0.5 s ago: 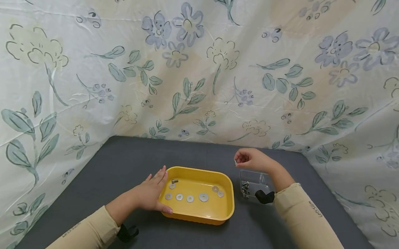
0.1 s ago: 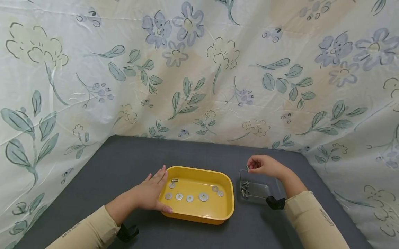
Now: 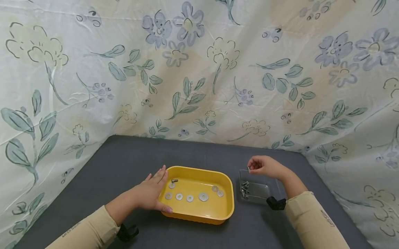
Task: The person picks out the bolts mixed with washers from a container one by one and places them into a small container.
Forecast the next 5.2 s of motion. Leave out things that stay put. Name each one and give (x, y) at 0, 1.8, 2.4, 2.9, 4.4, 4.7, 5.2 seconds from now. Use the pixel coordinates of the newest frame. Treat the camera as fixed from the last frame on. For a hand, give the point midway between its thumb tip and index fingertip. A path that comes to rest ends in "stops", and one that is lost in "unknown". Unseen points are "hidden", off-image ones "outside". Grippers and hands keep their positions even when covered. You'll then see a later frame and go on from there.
right hand: (251, 171) (251, 168) (238, 163) (217, 165) (176, 183) (176, 186) (178, 188)

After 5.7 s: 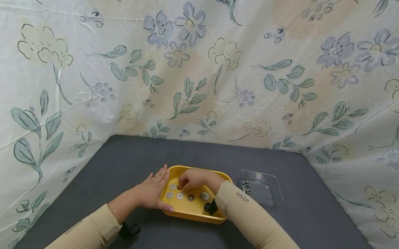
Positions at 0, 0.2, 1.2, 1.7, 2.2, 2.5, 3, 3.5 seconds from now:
small silver bolt: (179, 187) (178, 181) (183, 181) (186, 182) (186, 185) (185, 183) (189, 172) (209, 162)
right hand: (182, 190) (181, 187) (187, 188) (187, 187) (187, 188) (186, 187) (190, 175) (210, 165)

